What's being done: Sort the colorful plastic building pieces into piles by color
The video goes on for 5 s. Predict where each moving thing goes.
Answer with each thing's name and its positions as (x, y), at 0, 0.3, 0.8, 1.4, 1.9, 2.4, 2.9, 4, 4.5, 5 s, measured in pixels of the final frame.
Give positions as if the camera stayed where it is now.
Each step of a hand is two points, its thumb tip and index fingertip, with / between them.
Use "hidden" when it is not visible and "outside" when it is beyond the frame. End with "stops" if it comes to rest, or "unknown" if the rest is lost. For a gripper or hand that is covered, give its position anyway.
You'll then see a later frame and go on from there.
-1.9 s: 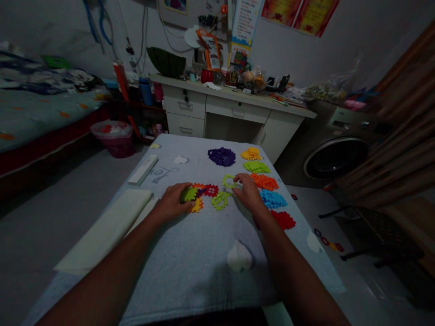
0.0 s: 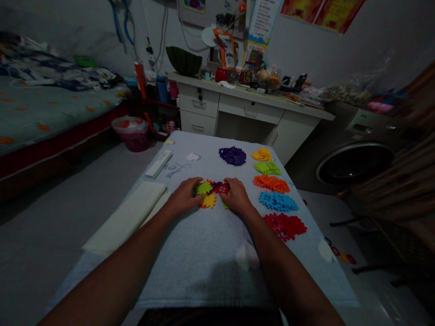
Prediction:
red square building piece: (222, 188) (225, 188) (229, 190) (261, 186) (294, 219) (285, 221) hidden hidden hidden hidden
lime green square frame piece: (226, 203) (226, 203) (226, 203) (226, 203) (226, 203) (226, 203) (226, 203) (251, 184) (272, 163) (270, 165)
left hand: (202, 196)/(204, 180) (203, 194)/(202, 180) (207, 199)/(208, 185) (209, 211)/(209, 184) (207, 209)/(208, 186) (207, 208)/(208, 187) (208, 209)/(209, 187) (207, 206)/(208, 185) stops
right hand: (221, 193)/(223, 181) (225, 190)/(225, 183) (234, 187)/(224, 178) (263, 186)/(259, 181) (293, 211)/(291, 207) (287, 217)/(284, 217) (254, 208)/(250, 203) (257, 185)/(254, 188) (277, 163)/(276, 164) (278, 162)/(276, 162)

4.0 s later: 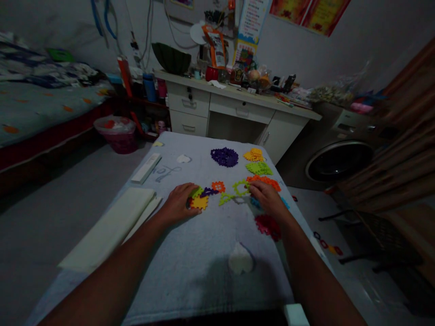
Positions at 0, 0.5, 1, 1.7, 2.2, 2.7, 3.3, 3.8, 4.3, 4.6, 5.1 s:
lime green square frame piece: (241, 188) (262, 165) (261, 167) hidden hidden hidden hidden hidden hidden hidden hidden
purple plastic building piece: (209, 192) (209, 192) (209, 192) (209, 191) (214, 176) (230, 154) (228, 156) hidden hidden hidden hidden
orange square building piece: (218, 187) (218, 187) (218, 187) (218, 187) (218, 187) (218, 187) (218, 187) (218, 187) (223, 174) (248, 168) (269, 183)
left hand: (199, 210)/(199, 188) (198, 207)/(199, 189) (199, 208)/(199, 189) (200, 206)/(199, 187) (202, 204)/(201, 186) (202, 203)/(201, 188) (202, 203)/(201, 186) (200, 200)/(199, 186) (200, 198)/(198, 185) stops
right hand: (249, 187)/(246, 190) (268, 163)/(267, 164) (269, 162)/(267, 163) (217, 193)/(212, 192) (220, 181)/(220, 177) (234, 156)/(234, 154) (232, 162)/(231, 159) (225, 189)/(221, 184) (230, 173)/(227, 170) (254, 169)/(253, 169) (277, 182)/(274, 181)

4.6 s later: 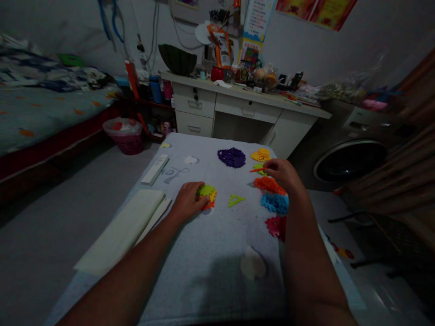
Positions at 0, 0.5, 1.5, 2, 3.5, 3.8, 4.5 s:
orange square building piece: (258, 169) (279, 184) hidden hidden hidden hidden hidden
left hand: (208, 198)/(206, 185) (209, 197)/(206, 185) (195, 182)/(200, 180) (194, 182)/(199, 179) (199, 186)/(200, 180) (199, 186)/(199, 180) (198, 189)/(202, 183)
right hand: (265, 171)/(263, 170) (287, 184)/(284, 182) (239, 191)/(236, 187) (210, 198)/(209, 187) unknown

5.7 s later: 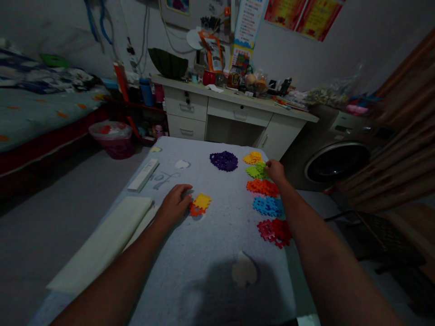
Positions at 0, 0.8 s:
right hand: (266, 168)/(264, 167) (209, 204)/(208, 195)

